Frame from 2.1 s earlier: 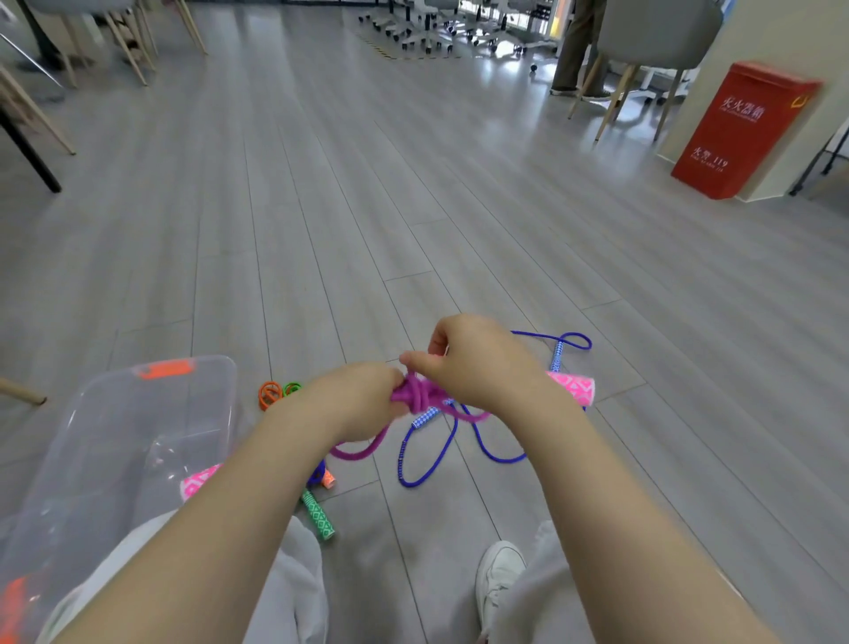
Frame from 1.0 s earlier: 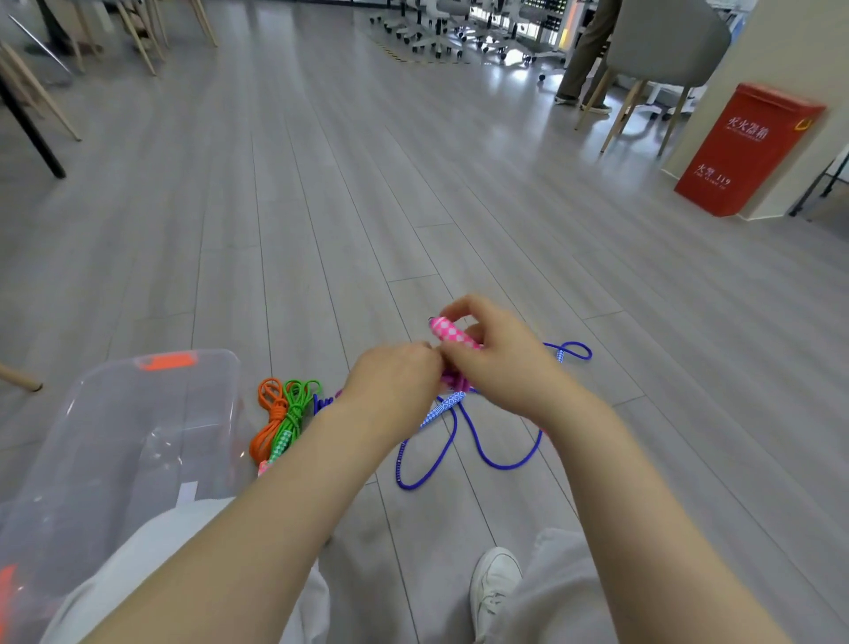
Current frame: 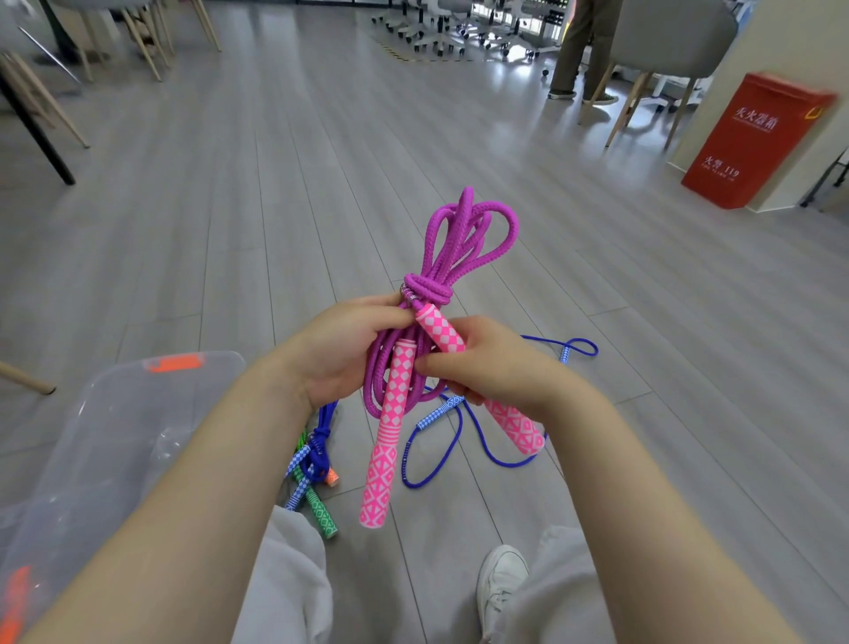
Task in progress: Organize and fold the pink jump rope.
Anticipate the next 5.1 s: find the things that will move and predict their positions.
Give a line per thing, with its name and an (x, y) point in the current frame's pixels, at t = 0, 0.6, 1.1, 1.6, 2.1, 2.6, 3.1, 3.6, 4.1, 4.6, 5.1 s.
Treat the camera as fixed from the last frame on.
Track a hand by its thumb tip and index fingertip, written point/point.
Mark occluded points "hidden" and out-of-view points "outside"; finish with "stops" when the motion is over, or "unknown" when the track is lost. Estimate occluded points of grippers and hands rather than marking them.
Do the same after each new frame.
pink jump rope: (422, 308) (443, 304) (451, 299) (450, 304) (450, 302) (445, 310) (459, 294) (442, 275) (433, 278) (427, 265) (420, 267)
left hand: (418, 319)/(447, 316) (425, 311)/(421, 302) (433, 328)/(435, 303) (422, 334)/(441, 305) (428, 327)/(444, 311) (441, 355)/(445, 352) (449, 320)/(450, 335) (440, 288)/(447, 323) (428, 294)/(423, 324) (447, 271)/(453, 298) (412, 255)/(449, 276)
right hand: (418, 364)/(428, 367) (435, 339)/(447, 349) (446, 345)/(452, 336) (450, 343)/(454, 342) (438, 345)/(440, 335) (444, 358)/(452, 350) (461, 331)/(465, 333) (452, 330)/(468, 340) (467, 288)/(458, 286) (455, 294)/(453, 295) (445, 281)/(421, 304)

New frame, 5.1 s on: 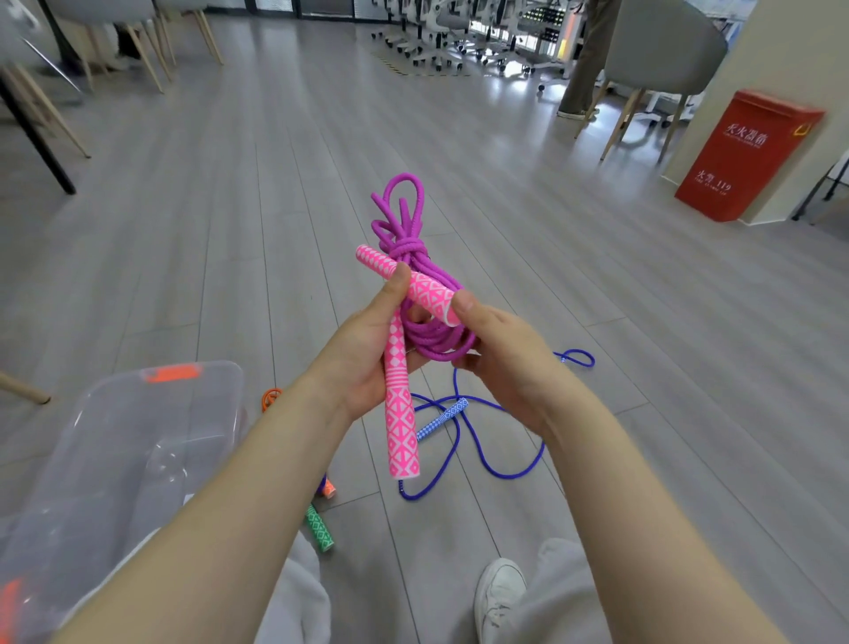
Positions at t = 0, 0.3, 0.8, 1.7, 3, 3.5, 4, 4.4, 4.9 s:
pink jump rope: (419, 281) (409, 278) (398, 266) (400, 264) (450, 303) (450, 310) (446, 321) (426, 313) (410, 326)
left hand: (411, 269)/(447, 289) (406, 265)/(439, 292) (403, 269)/(443, 288) (415, 289)/(431, 288) (440, 366)/(437, 325) (431, 356)/(427, 328) (433, 356)/(432, 324) (441, 353)/(447, 316) (416, 284)/(421, 271)
right hand: (444, 296)/(420, 317) (443, 293)/(407, 296) (442, 281)/(406, 278) (419, 307)/(416, 295) (447, 292)/(433, 335) (447, 281)/(417, 325) (429, 337)/(419, 327) (415, 331)/(423, 336) (395, 334)/(402, 344)

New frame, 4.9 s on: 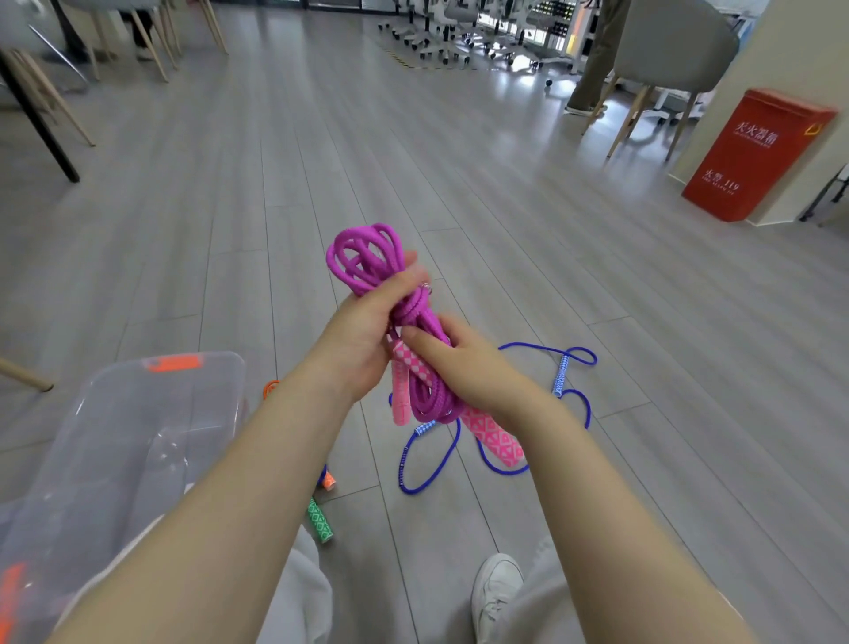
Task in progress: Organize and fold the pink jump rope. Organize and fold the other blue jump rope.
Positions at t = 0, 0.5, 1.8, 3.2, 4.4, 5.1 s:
pink jump rope: (415, 319) (367, 316) (360, 309) (340, 378) (350, 396) (351, 464)
blue jump rope: (478, 438) (478, 438) (478, 438) (478, 438) (445, 376) (423, 361)
left hand: (422, 276)/(427, 264) (340, 255)/(346, 275) (365, 237)/(375, 276) (335, 440)/(342, 416) (334, 466)/(351, 437) (353, 431)/(360, 403)
right hand: (400, 326)/(406, 337) (413, 310)/(441, 360) (385, 340)/(394, 326) (361, 428)/(363, 427) (431, 436)/(424, 425) (415, 404)/(419, 399)

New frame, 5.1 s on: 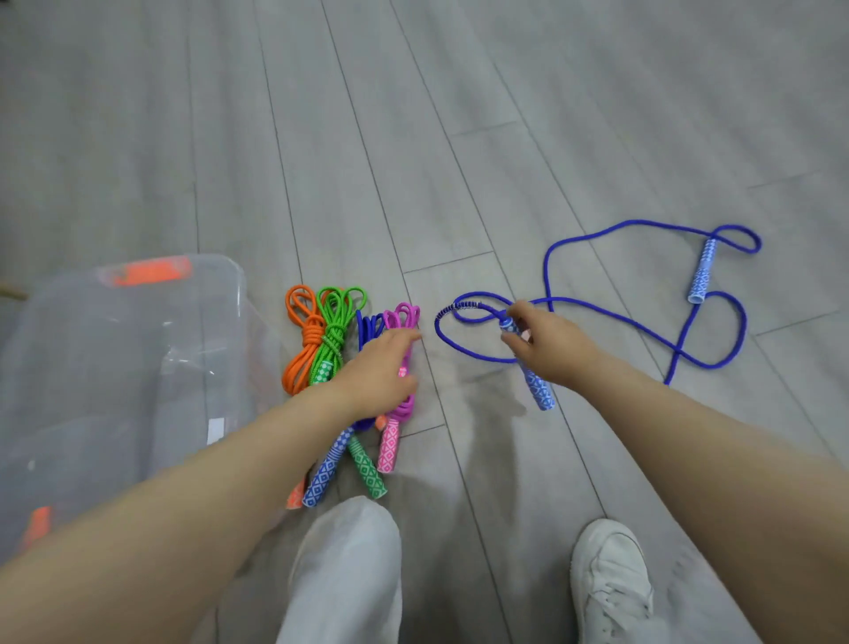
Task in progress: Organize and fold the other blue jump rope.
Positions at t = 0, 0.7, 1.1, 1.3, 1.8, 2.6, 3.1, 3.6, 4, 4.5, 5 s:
blue jump rope: (584, 305) (739, 428) hidden hidden hidden outside outside outside hidden hidden hidden
left hand: (411, 374)/(417, 329) outside/(743, 18) unknown
right hand: (505, 332)/(508, 322) (756, 149)/outside unknown

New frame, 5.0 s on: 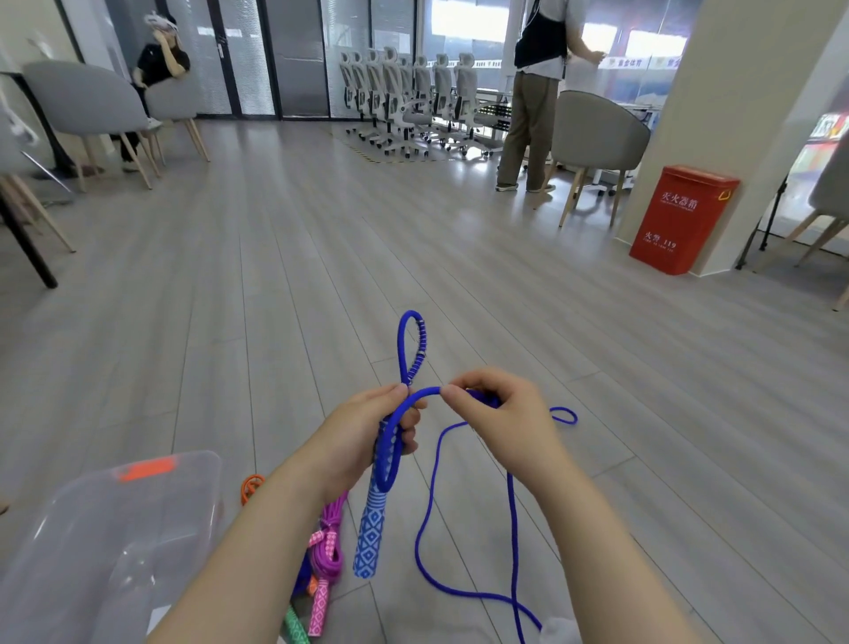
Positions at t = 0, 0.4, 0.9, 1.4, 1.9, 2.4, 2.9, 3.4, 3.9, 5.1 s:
blue jump rope: (405, 406) (418, 418) (408, 409) (389, 398) (393, 395) (363, 386) (402, 404) (404, 409) (374, 397) (311, 394)
left hand: (409, 388)/(428, 409) (424, 394)/(446, 431) (411, 388)/(422, 412) (372, 363)/(392, 383) (378, 363)/(398, 373) (345, 348)/(359, 359) (401, 376)/(423, 389) (407, 376)/(425, 388) (356, 357)/(374, 366) (270, 356)/(284, 360)
right hand: (444, 386)/(444, 394) (445, 401)/(445, 404) (455, 388)/(459, 400) (488, 384)/(457, 384) (490, 370)/(468, 357) (495, 384)/(486, 392) (445, 378)/(427, 376) (425, 402)/(407, 389) (395, 485)/(408, 476) (501, 437)/(504, 449)

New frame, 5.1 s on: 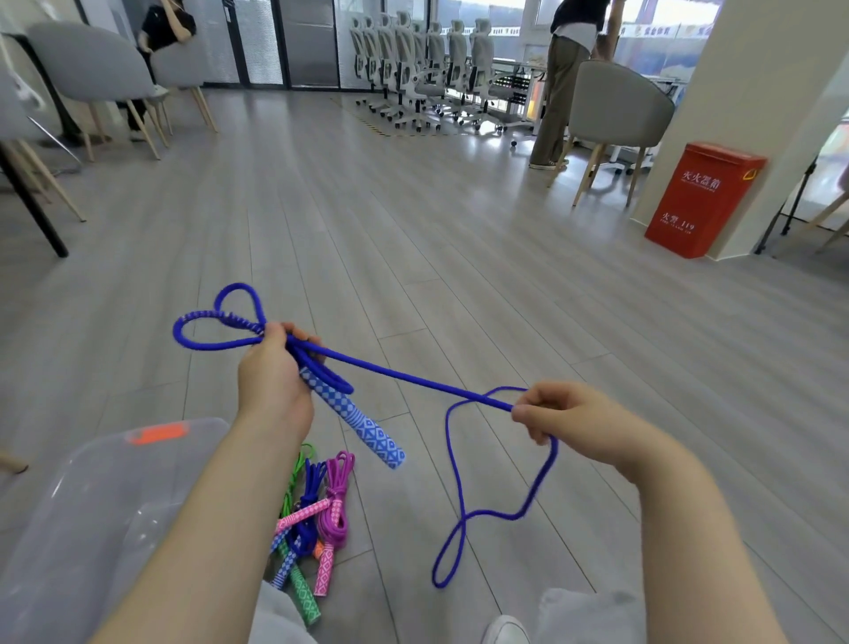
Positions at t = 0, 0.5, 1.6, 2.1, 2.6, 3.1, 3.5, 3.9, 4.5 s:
blue jump rope: (318, 361) (405, 384) (393, 379) (384, 358) (408, 377) (347, 360) (375, 360) (408, 375) (438, 394)
left hand: (278, 323)/(292, 327) (411, 351)/(427, 372) (399, 360)/(416, 376) (382, 345)/(395, 347) (415, 340)/(431, 353) (333, 336)/(345, 344) (369, 327)/(384, 338) (416, 342)/(423, 363) (451, 369)/(467, 376)
right hand: (510, 410)/(512, 423) (474, 359)/(468, 364) (486, 361)/(503, 379) (464, 355)/(447, 337) (424, 374)/(411, 365) (461, 389)/(462, 390) (506, 346)/(500, 350) (506, 341)/(499, 347) (471, 363)/(461, 358)

